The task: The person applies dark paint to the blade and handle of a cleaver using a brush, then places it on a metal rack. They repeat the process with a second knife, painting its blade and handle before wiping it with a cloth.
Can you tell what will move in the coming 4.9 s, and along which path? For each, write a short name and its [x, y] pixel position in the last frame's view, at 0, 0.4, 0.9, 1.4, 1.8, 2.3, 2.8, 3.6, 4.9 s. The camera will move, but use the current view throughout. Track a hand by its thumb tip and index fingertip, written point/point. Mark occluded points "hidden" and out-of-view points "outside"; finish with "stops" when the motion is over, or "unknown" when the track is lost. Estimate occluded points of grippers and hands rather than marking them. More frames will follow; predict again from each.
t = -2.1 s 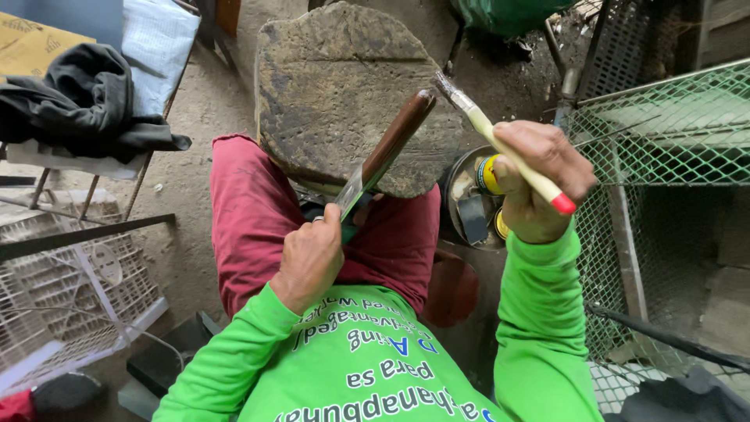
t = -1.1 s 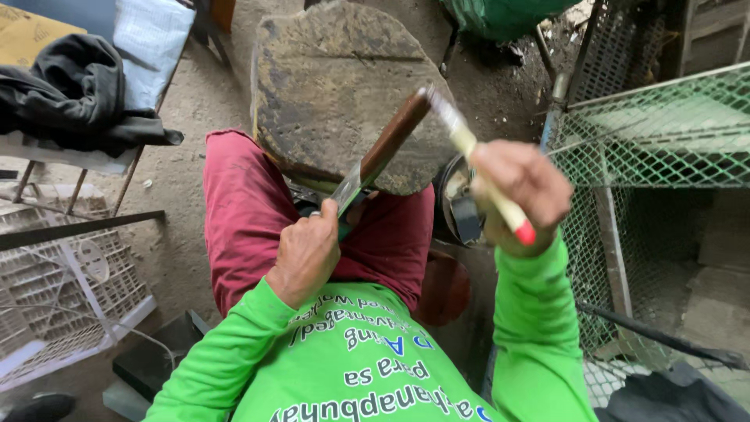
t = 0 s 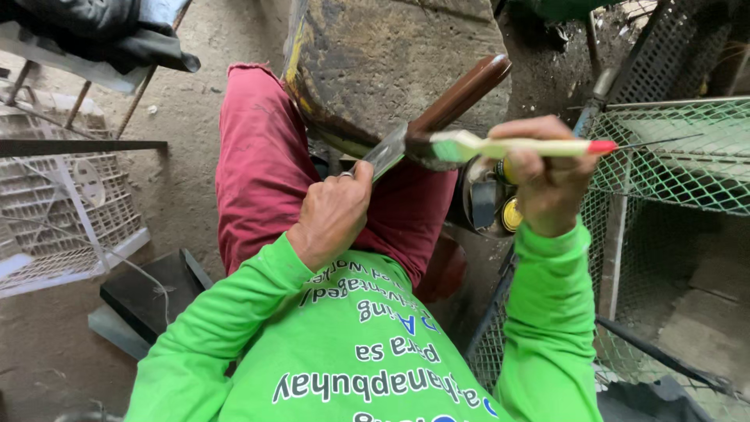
cleaver with brown wooden handle: [389, 150] [385, 151] [387, 149] [381, 155] [365, 147] [369, 148] [339, 190] [341, 218] [343, 234]
paintbrush with red-tipped cream handle: [504, 148] [483, 162] [553, 121] [684, 67] [595, 178] [575, 208] [598, 223] [525, 225] [578, 186]
left hand: [356, 188]/[357, 174] [352, 188]/[354, 174] [350, 186]/[353, 178] [344, 184]/[351, 174] [338, 174]/[342, 158] [355, 178]/[350, 166] [326, 183]/[320, 202] [333, 208]/[327, 223] [339, 225]/[315, 236]
right hand: [529, 144]/[515, 133] [519, 163]/[508, 146] [569, 123]/[553, 110] [707, 57]/[678, 50] [633, 189]/[615, 171] [609, 218]/[590, 201] [629, 246]/[612, 220] [515, 246]/[531, 222] [605, 187]/[576, 181]

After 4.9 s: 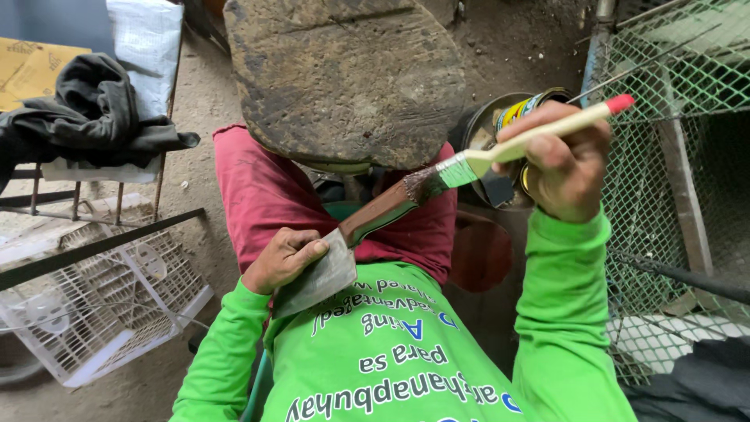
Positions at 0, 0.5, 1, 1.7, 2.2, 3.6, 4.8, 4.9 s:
cleaver with brown wooden handle: [333, 251] [331, 251] [334, 250] [321, 251] [324, 257] [339, 212] [335, 220] [334, 226]
paintbrush with red-tipped cream handle: [516, 145] [496, 111] [541, 197] [537, 270] [520, 196] [433, 190] [495, 162] [468, 188]
left hand: [324, 245]/[309, 259] [325, 246]/[311, 260] [326, 246]/[311, 259] [320, 242]/[314, 260] [319, 249]/[323, 264] [319, 217]/[328, 244] [321, 228]/[308, 233] [322, 229]/[306, 228]
right hand: [541, 139]/[514, 140] [513, 96]/[488, 108] [564, 215]/[543, 184] [564, 300]/[538, 262] [556, 198]/[525, 180] [444, 190]/[433, 177] [501, 168]/[489, 155] [482, 188]/[470, 171]

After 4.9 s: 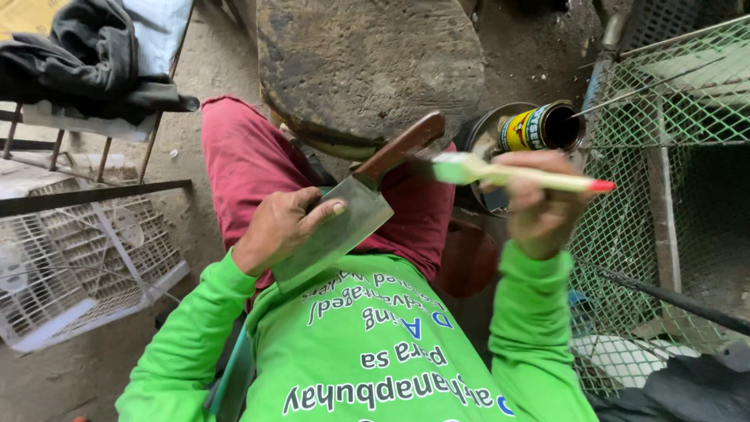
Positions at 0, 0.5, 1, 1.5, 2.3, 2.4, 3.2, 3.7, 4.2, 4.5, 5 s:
cleaver with brown wooden handle: [352, 204] [349, 206] [320, 217] [332, 221] [319, 227] [297, 213] [307, 211] [295, 233] [293, 237] [310, 223] [290, 210]
paintbrush with red-tipped cream handle: [506, 175] [523, 166] [586, 170] [540, 166] [570, 176] [571, 188] [516, 204] [569, 140] [597, 80] [644, 118] [566, 165]
left hand: [341, 204]/[321, 203] [342, 211]/[315, 209] [307, 223]/[295, 217] [315, 228]/[294, 227] [301, 225]/[301, 233] [285, 217]/[288, 236] [293, 218]/[297, 236] [289, 231]/[291, 242] [285, 237]/[283, 241] [293, 232]/[270, 226] [279, 217]/[259, 202]
right hand: [524, 174]/[508, 158] [527, 170]/[515, 157] [594, 181]/[578, 163] [549, 184]/[530, 158] [561, 197]/[553, 178] [578, 212]/[569, 190] [515, 222]/[492, 191] [571, 135]/[532, 123] [594, 101]/[544, 87] [652, 145]/[606, 133] [585, 167]/[558, 159]

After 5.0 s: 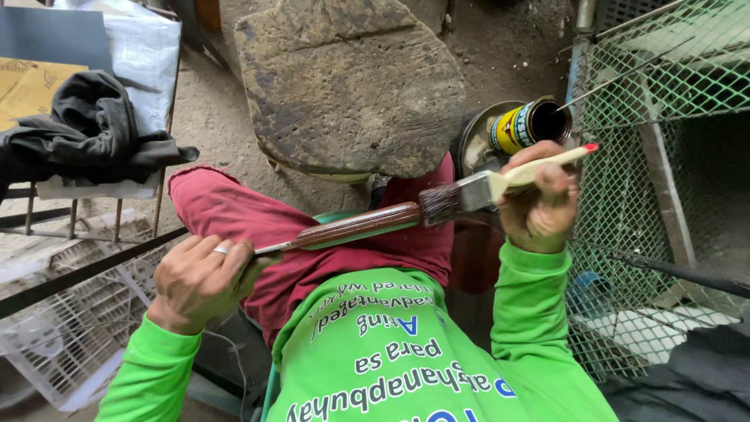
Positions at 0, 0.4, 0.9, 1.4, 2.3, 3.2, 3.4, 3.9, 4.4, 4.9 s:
cleaver with brown wooden handle: [275, 249] [276, 234] [292, 219] [291, 212] [274, 235] [286, 221] [281, 229] [263, 235] [159, 270] [11, 283]
paintbrush with red-tipped cream handle: [510, 181] [503, 179] [467, 199] [429, 194] [567, 191] [500, 217] [500, 217] hidden hidden hidden
left hand: [266, 257]/[245, 246] [268, 243]/[237, 236] [274, 227]/[246, 231] [263, 219]/[239, 230] [273, 243]/[244, 253] [278, 224]/[244, 221] [281, 231]/[254, 228] [260, 227]/[245, 224] [140, 234]/[112, 234] outside/[12, 326]
right hand: [547, 168]/[522, 163] [540, 169]/[520, 167] [520, 191]/[503, 181] [470, 180]/[457, 168] [575, 205]/[567, 192] [521, 191]/[539, 179] [450, 197]/[440, 158] [288, 202]/[277, 202] [187, 219]/[199, 222] [22, 250]/[39, 259]

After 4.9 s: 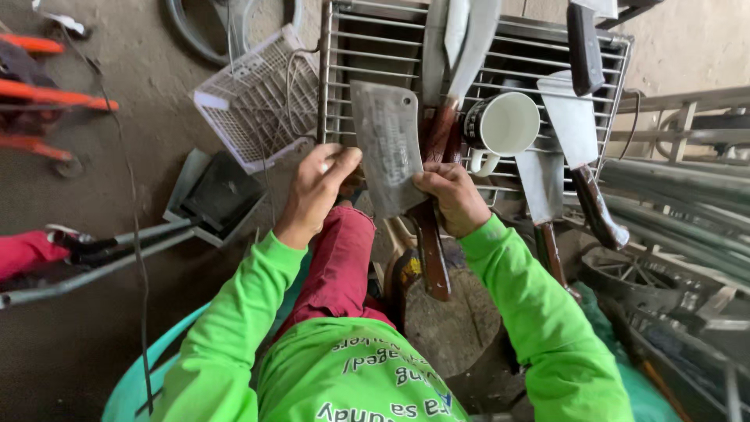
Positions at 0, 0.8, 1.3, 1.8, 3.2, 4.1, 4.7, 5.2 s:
cleaver with brown wooden handle: [398, 176] [389, 161] [381, 154] [507, 29] [507, 29] [507, 29] hidden hidden
long knife with carved reddish handle: [455, 94] [455, 94] [455, 94] [455, 94] [455, 94] [588, 18] [517, 327] [506, 369]
left hand: [351, 159]/[353, 154] [367, 149]/[367, 150] [362, 140]/[360, 143] [344, 75]/[318, 54] [415, 249]/[419, 241] [414, 242]/[417, 234] [426, 245]/[430, 239] [431, 369]/[432, 363]
right hand: [417, 181]/[408, 185] [402, 166]/[391, 169] [400, 169]/[404, 153] [480, 290]/[487, 239] [561, 102]/[561, 71] [547, 93]/[579, 49] [456, 355]/[480, 348] [441, 382]/[476, 386]

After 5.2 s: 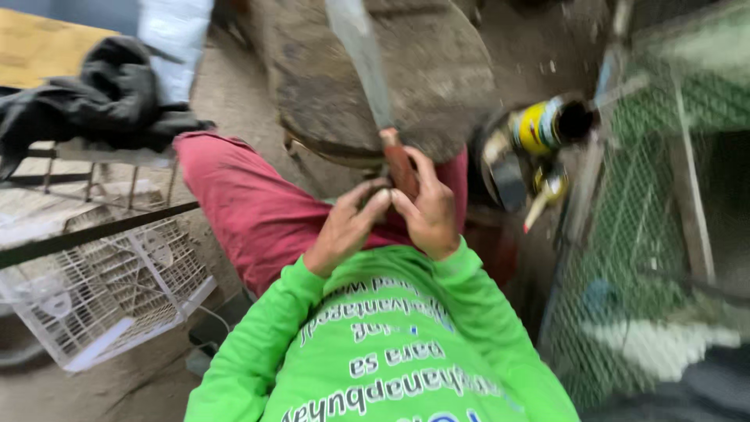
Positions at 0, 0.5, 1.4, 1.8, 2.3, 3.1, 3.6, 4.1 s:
long knife with carved reddish handle: [382, 115] [412, 108] [353, 78] [352, 68] [352, 68] [352, 68] [352, 68] [359, 57]
dark grey cloth: [100, 103] [100, 103] [100, 103] [100, 103] [93, 136] [34, 63] [302, 181] [483, 225]
left hand: [384, 196]/[389, 183] [405, 181]/[409, 172] [325, 170]/[338, 182] [137, 126]/[139, 126] [136, 133]/[106, 129] [16, 129]/[8, 109] [227, 306]/[263, 249] [318, 161]/[330, 161]
right hand: [396, 191]/[409, 148] [413, 203]/[431, 148] [402, 191]/[408, 162] [404, 222]/[400, 201] [401, 244]/[393, 223] [363, 204]/[346, 155] [339, 261]/[317, 194] [572, 262]/[551, 215]

